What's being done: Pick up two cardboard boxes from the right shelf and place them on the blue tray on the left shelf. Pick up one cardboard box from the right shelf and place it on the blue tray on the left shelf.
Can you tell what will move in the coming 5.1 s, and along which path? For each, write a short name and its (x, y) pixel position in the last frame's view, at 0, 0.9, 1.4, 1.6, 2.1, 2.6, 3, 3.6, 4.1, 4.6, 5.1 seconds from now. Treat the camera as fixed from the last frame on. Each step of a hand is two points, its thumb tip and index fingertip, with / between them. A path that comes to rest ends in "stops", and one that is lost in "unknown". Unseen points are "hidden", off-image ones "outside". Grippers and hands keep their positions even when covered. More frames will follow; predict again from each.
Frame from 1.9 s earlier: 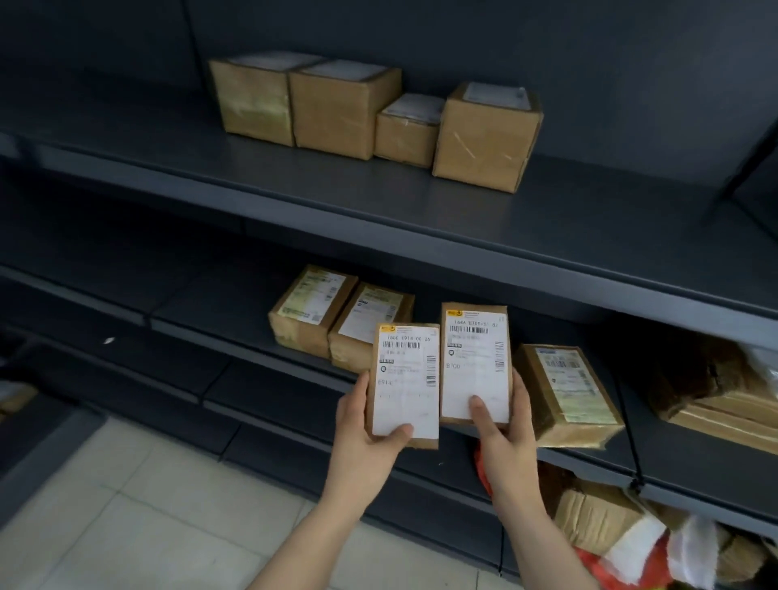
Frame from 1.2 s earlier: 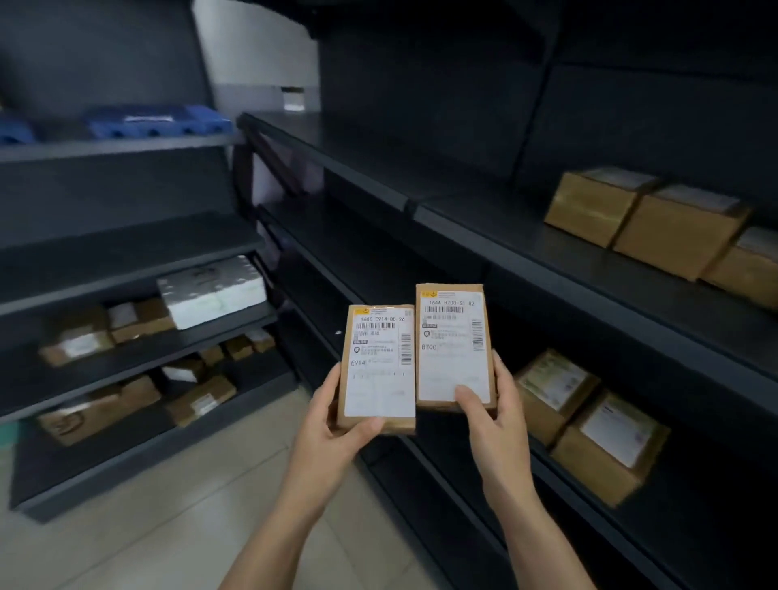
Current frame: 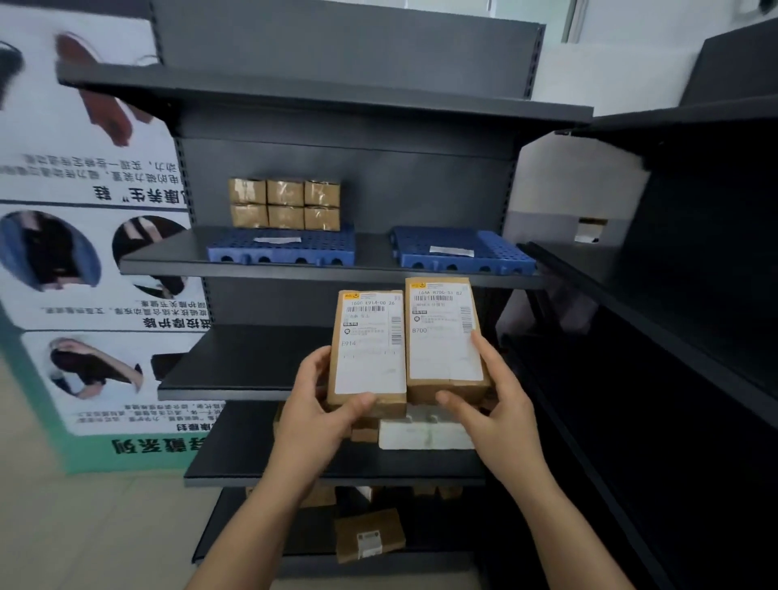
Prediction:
small cardboard box with white label: (368, 350) (248, 197) (226, 148) (231, 151) (243, 157) (243, 158) (241, 158) (241, 158) (241, 158) hidden hidden
small cardboard box with white label: (442, 338) (306, 196) (277, 157) (279, 159) (286, 163) (286, 163) (285, 166) (285, 166) (285, 166) hidden hidden
left hand: (372, 395)/(338, 343) (252, 222)/(232, 195) (232, 157)/(210, 138) (237, 147)/(220, 135) (250, 165)/(232, 145) (247, 172)/(224, 146) (256, 167)/(245, 134) (330, 226)/(336, 195) (402, 294)/(415, 258) (466, 374)/(496, 333) (570, 564)/(642, 513)
right hand: (440, 398)/(473, 331) (304, 221)/(326, 184) (274, 165)/(295, 142) (270, 159)/(294, 142) (278, 162)/(304, 152) (283, 167)/(307, 148) (294, 175)/(311, 151) (363, 229)/(381, 202) (445, 305)/(470, 277) (513, 411)/(561, 379) outside

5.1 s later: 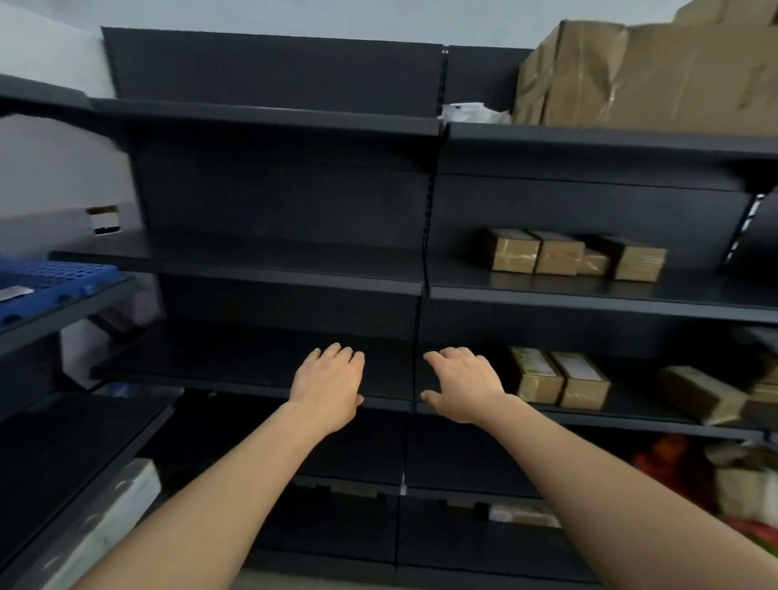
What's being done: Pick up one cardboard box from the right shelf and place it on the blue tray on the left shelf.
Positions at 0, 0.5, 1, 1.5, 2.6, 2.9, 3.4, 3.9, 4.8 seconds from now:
small cardboard box with white label and black logo: (592, 262) (592, 262) (592, 262) (592, 262) (610, 263) (628, 258) (593, 267) (504, 280) (129, 336)
left hand: (364, 392)/(362, 345) (510, 364)/(507, 322) (585, 311)/(583, 278) (575, 266)/(575, 240) (571, 266)/(566, 239) (603, 254)/(577, 245) (577, 259)/(555, 239) (475, 271)/(485, 249) (48, 332)/outside
right hand: (419, 387)/(425, 348) (560, 370)/(561, 338) (621, 318)/(622, 290) (594, 275)/(596, 254) (604, 269)/(616, 255) (628, 271)/(635, 251) (603, 297)/(611, 257) (514, 310)/(501, 270) (178, 377)/(151, 303)

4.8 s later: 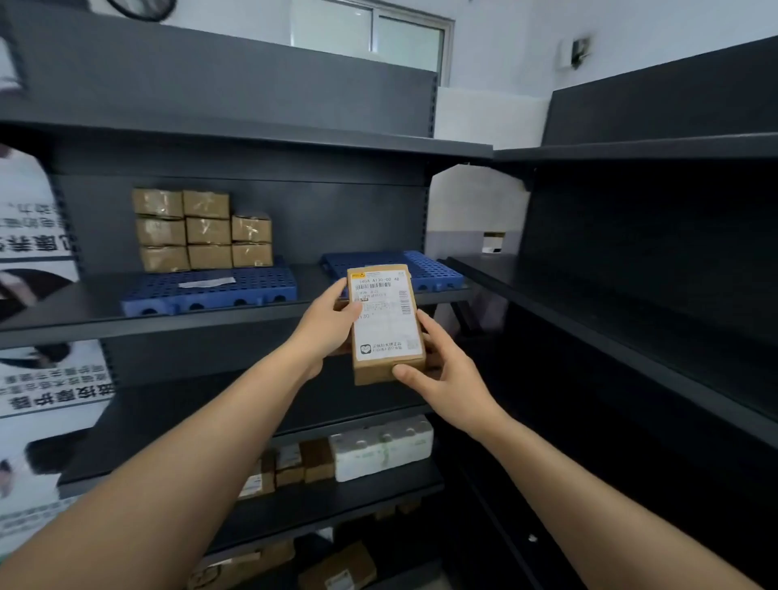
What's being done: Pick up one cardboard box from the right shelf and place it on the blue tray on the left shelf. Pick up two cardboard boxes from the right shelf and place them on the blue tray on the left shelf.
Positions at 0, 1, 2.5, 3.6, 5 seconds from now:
small cardboard box with white label and black logo: (385, 322) (269, 209) (245, 197) (254, 203) (254, 203)
left hand: (358, 299)/(355, 275) (241, 202)/(250, 210) (166, 209)/(126, 180) (199, 205)/(186, 172) (452, 364)/(457, 326)
right hand: (397, 370)/(414, 306) (276, 222)/(288, 197) (247, 197)/(259, 194) (270, 222)/(283, 195) (509, 393)/(525, 355)

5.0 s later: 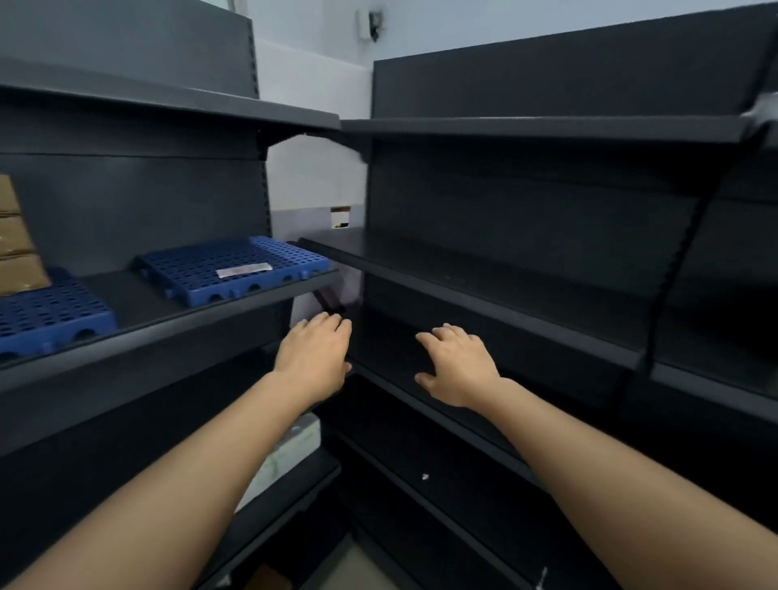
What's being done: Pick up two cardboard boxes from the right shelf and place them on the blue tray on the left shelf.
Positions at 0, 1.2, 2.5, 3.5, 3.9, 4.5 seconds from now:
cardboard box with yellowish tape along its label: hidden outside outside (493, 470) (370, 393) (304, 257)
cardboard box with yellowish tape across its label top: hidden outside outside (573, 447) (450, 363) (365, 240)
left hand: (355, 359)/(349, 317) outside outside (482, 495)/(443, 478) (361, 417)/(315, 399) (293, 268)/(249, 254)
right hand: (414, 371)/(418, 329) outside outside (582, 461)/(579, 416) (460, 378)/(463, 341) (375, 245)/(379, 222)

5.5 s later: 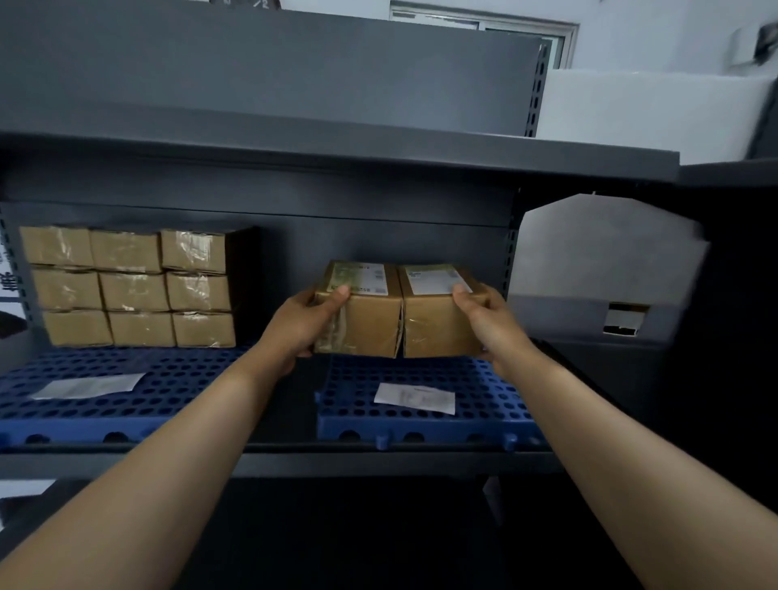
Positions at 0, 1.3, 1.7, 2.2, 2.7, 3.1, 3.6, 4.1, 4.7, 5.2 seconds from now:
left hand: (347, 282)/(339, 292) (368, 302)/(340, 269) (474, 404)/(462, 335) outside/(568, 518) outside unknown
right hand: (458, 282)/(470, 281) (453, 317)/(478, 290) (546, 424)/(559, 360) outside/(696, 582) unknown

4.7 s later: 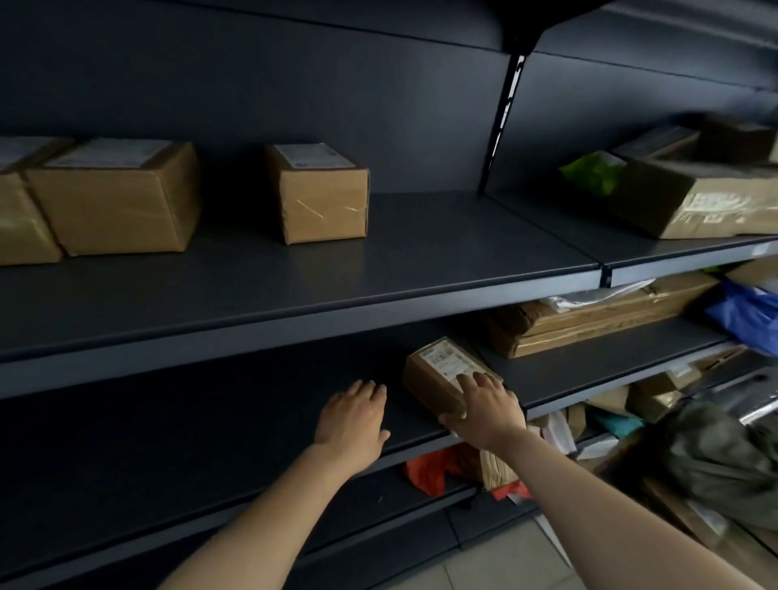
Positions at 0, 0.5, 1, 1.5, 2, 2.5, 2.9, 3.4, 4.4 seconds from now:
cardboard box with blue-logo pale green label: (447, 376) (437, 381) (373, 421) (324, 476) (211, 334) (147, 331) (131, 327) (45, 355) hidden
cardboard box with scribbled label: (319, 191) (319, 191) (319, 191) (319, 191) (316, 195) (266, 168) (226, 200) (179, 215) hidden
left hand: (390, 424)/(386, 373) (406, 423)/(393, 385) (395, 414)/(334, 404) (345, 491)/(304, 461) (178, 335)/(183, 317) (99, 328)/(90, 311) (57, 320)/(37, 296) outside unknown
right hand: (440, 412)/(459, 372) (441, 413)/(462, 355) (394, 472)/(396, 382) (381, 347)/(351, 317) (340, 137)/(372, 179) (294, 202)/(308, 179) (265, 267)/(259, 160) (225, 226)/(218, 179) unknown

